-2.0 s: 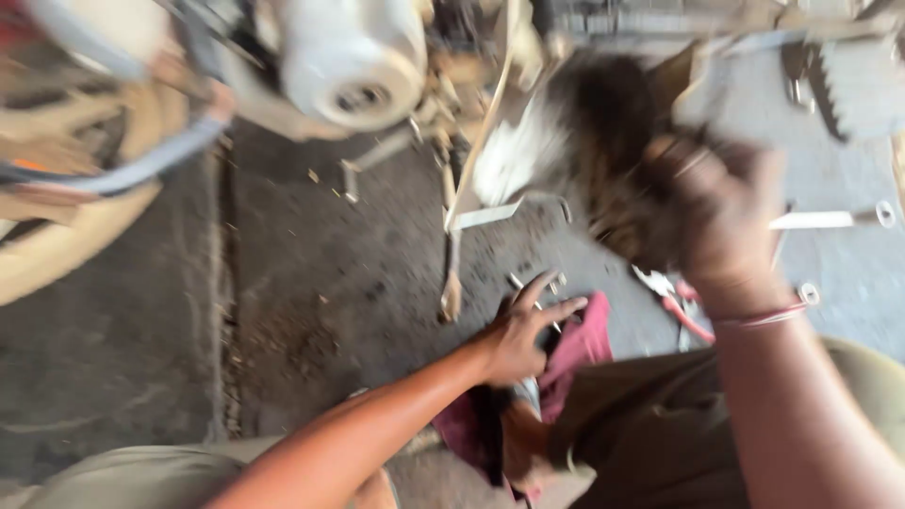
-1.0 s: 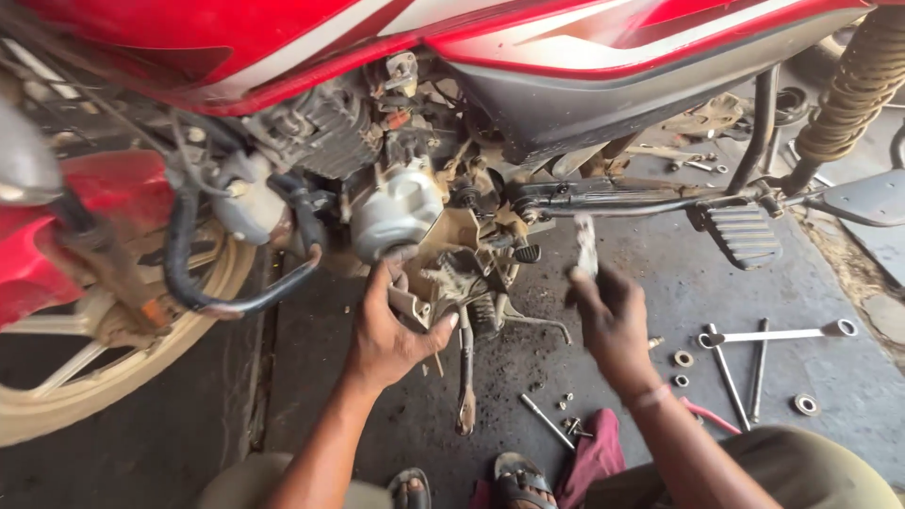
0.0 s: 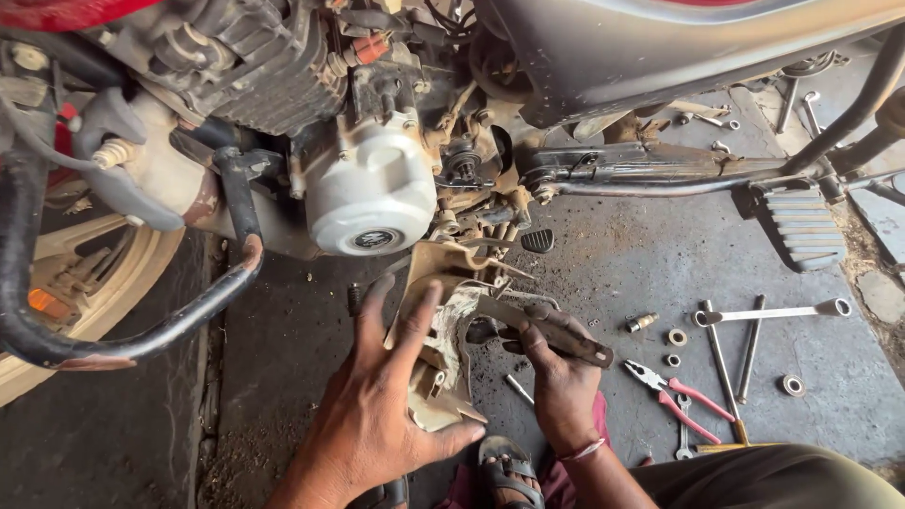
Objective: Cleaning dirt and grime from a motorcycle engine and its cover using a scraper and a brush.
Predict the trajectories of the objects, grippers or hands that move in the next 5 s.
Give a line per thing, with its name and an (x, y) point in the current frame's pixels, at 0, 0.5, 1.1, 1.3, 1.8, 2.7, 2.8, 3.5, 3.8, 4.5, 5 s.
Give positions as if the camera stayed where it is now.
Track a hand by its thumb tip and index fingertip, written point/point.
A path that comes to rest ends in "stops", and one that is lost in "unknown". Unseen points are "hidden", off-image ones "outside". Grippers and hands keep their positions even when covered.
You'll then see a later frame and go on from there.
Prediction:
grimy engine sprocket cover: (450, 325) (459, 335) (459, 333) (456, 321) (449, 313) (449, 305) (443, 307) (442, 298) (440, 294) (445, 305) (449, 295)
flat metal scraper blade: (544, 329) (546, 336) (539, 354) (538, 338) (516, 340) (524, 302) (533, 295) (499, 285) (494, 278) (482, 289) (491, 279)
left hand: (478, 440)/(426, 273) (490, 445)/(468, 279) (465, 444)/(468, 284) (447, 429)/(455, 274) (436, 425)/(465, 271) (421, 404)/(473, 275) (417, 403)/(475, 274) (405, 393)/(476, 265) (401, 381)/(473, 260) (422, 413)/(462, 262) (444, 329)/(434, 237)
right hand: (530, 328)/(531, 313) (532, 334)/(531, 317) (525, 350)/(524, 331) (524, 345)/(522, 324) (497, 345)/(492, 331) (501, 314)/(498, 310) (501, 310)/(500, 303) (471, 314)/(477, 305) (470, 312)/(466, 309) (458, 323)/(469, 321) (470, 316)/(476, 311)

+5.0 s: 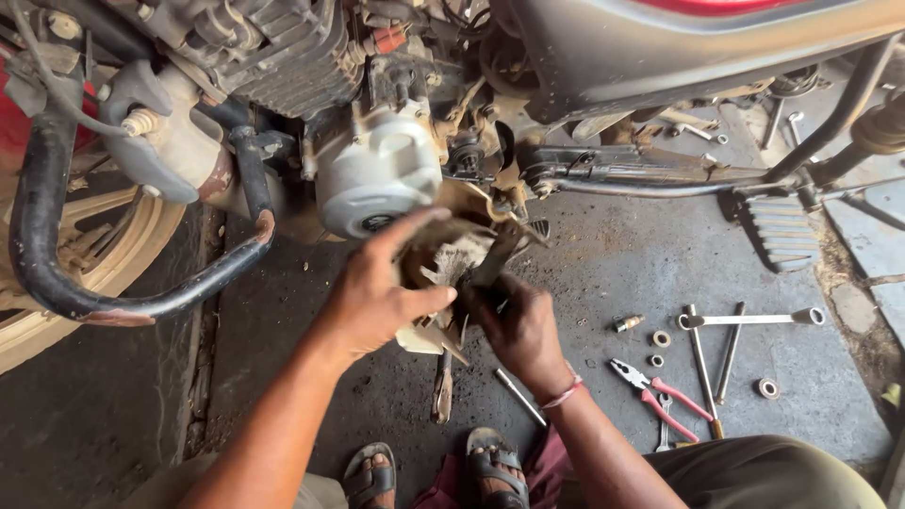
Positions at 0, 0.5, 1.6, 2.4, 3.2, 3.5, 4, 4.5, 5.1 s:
grimy engine sprocket cover: (455, 269) (471, 264) (467, 264) (474, 285) (486, 275) (486, 275) (485, 271) (491, 283) (490, 282)
flat metal scraper blade: (493, 260) (515, 268) (521, 279) (526, 329) (509, 387) (502, 427) (493, 427) (508, 411) (516, 414)
left hand: (450, 299)/(442, 214) (464, 292)/(446, 215) (453, 291)/(434, 218) (461, 314)/(447, 229) (472, 322)/(463, 234) (473, 321)/(464, 237) (471, 323)/(462, 239) (472, 327)/(472, 244) (471, 326)/(467, 244)
right hand: (472, 294)/(478, 291) (495, 308)/(502, 299) (500, 314)/(502, 308) (506, 346)/(512, 328) (499, 381)/(494, 348) (485, 393)/(480, 361) (497, 403)/(487, 355) (499, 388)/(489, 351) (506, 382)/(497, 351)

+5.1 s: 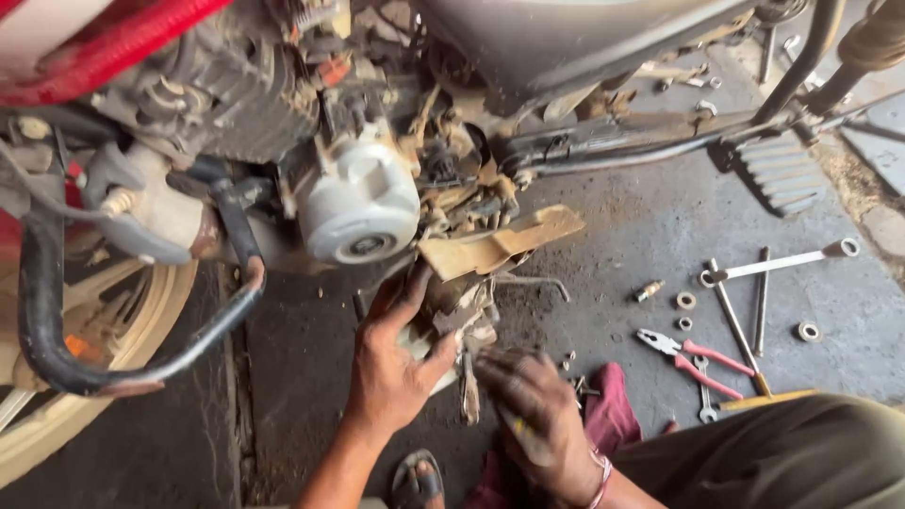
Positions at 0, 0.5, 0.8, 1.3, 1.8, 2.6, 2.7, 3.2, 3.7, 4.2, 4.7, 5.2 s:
grimy engine sprocket cover: (464, 286) (458, 285) (457, 276) (468, 284) (461, 283) (451, 278) (451, 279) (452, 269) (457, 277) (455, 280) (450, 277) (448, 271)
flat metal scraper blade: (509, 413) (515, 400) (506, 364) (502, 402) (501, 376) (502, 418) (494, 384) (501, 375) (480, 442) (510, 414) (502, 394) (495, 373)
left hand: (454, 331)/(432, 253) (448, 330)/(421, 260) (449, 330)/(423, 258) (454, 330)/(439, 254) (453, 331)/(432, 254) (444, 314)/(415, 245) (445, 316)/(415, 245) (445, 317)/(417, 246) (445, 317)/(427, 249) (443, 317)/(419, 249) (436, 313)/(415, 248) (435, 315)/(410, 243)
right hand: (498, 381)/(481, 353) (504, 371)/(492, 359) (499, 378)/(496, 368) (486, 375)/(477, 354) (485, 361)/(476, 335) (489, 406)/(463, 364) (490, 393)/(461, 352) (500, 394)/(491, 379) (462, 420)/(443, 380) (495, 370)/(487, 364) (489, 382)/(465, 353) (487, 368)/(462, 338)

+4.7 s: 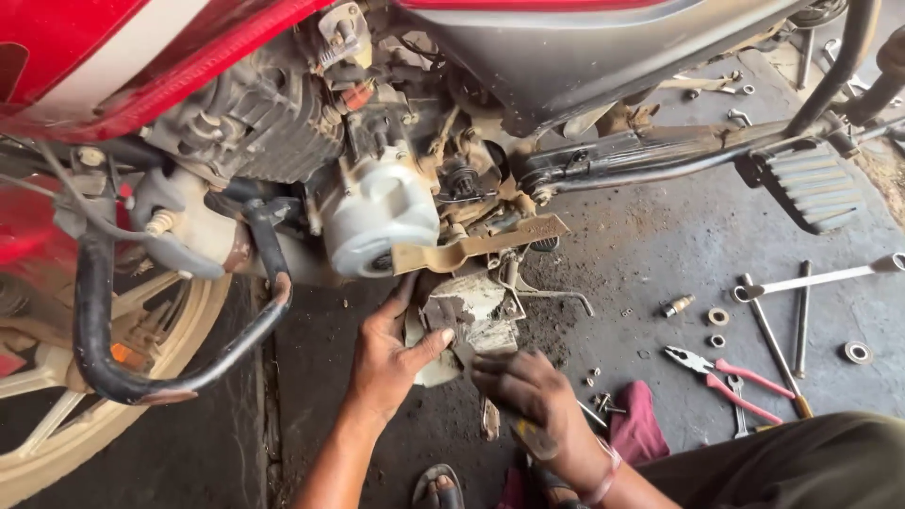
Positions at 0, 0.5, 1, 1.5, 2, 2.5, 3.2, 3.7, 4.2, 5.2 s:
grimy engine sprocket cover: (464, 297) (461, 292) (461, 300) (462, 300) (460, 294) (469, 288) (473, 288) (504, 280) (486, 314) (440, 274)
flat metal scraper blade: (515, 413) (507, 392) (510, 387) (500, 289) (502, 313) (526, 301) (515, 310) (653, 277) (651, 274) (536, 322)
left hand: (450, 333)/(431, 270) (449, 334)/(426, 265) (446, 336)/(427, 265) (451, 341)/(429, 270) (454, 336)/(432, 269) (455, 334)/(432, 274) (459, 341)/(433, 286) (477, 348)/(509, 346) (453, 326)/(491, 306) (431, 313)/(383, 260)
right hand: (502, 401)/(478, 372) (500, 387)/(475, 357) (498, 374)/(478, 349) (474, 305)/(467, 293) (475, 320)/(468, 308) (487, 324)/(486, 317) (497, 321)/(491, 312) (596, 302)/(627, 288) (612, 295)/(613, 291) (515, 314)/(512, 296)

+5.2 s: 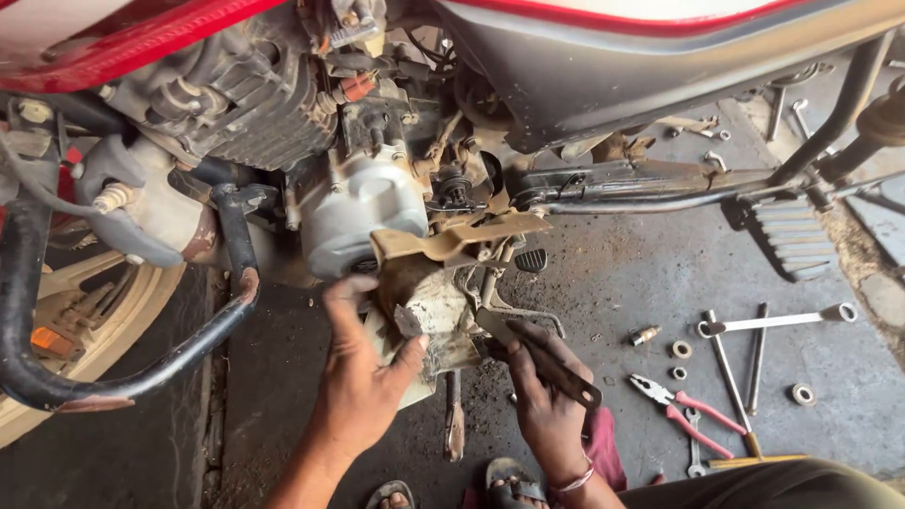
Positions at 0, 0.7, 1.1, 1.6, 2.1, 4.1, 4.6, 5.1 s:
grimy engine sprocket cover: (438, 297) (473, 289) (472, 303) (485, 308) (485, 310) hidden (485, 313) (491, 329)
flat metal scraper blade: (537, 358) (525, 352) (547, 351) (544, 364) (543, 357) hidden hidden (566, 448)
left hand: (424, 340)/(375, 276) (455, 330)/(436, 258) (460, 330)/(463, 304) (463, 328)/(466, 309) (467, 332)/(463, 290) unknown
right hand: (515, 348)/(512, 326) (506, 352)/(501, 331) (523, 347)/(527, 326) (528, 357)/(523, 342) (523, 354)/(519, 337) (421, 443)/(427, 426) (412, 438)/(429, 410) (546, 479)/(530, 463)

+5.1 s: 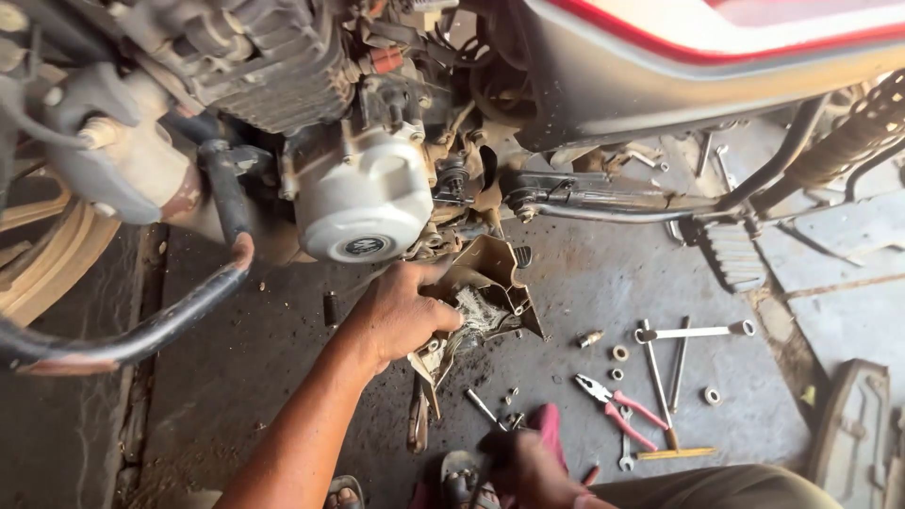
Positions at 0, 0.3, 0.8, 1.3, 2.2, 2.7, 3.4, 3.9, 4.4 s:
grimy engine sprocket cover: (474, 308) (478, 303) (468, 309) (463, 309) (464, 312) (464, 314) (466, 302) (483, 290) (484, 288)
flat metal scraper blade: (512, 441) (571, 383) (526, 365) (496, 393) (490, 404) (509, 386) (520, 366) (509, 349) (503, 347)
right hand: (492, 471)/(476, 456) (553, 386)/(550, 380) (537, 359)/(524, 363) (464, 355)/(466, 349) (478, 374)/(472, 381) (460, 381)/(443, 374) (472, 359)/(461, 355) (476, 333)/(482, 322) (456, 326)/(465, 310)

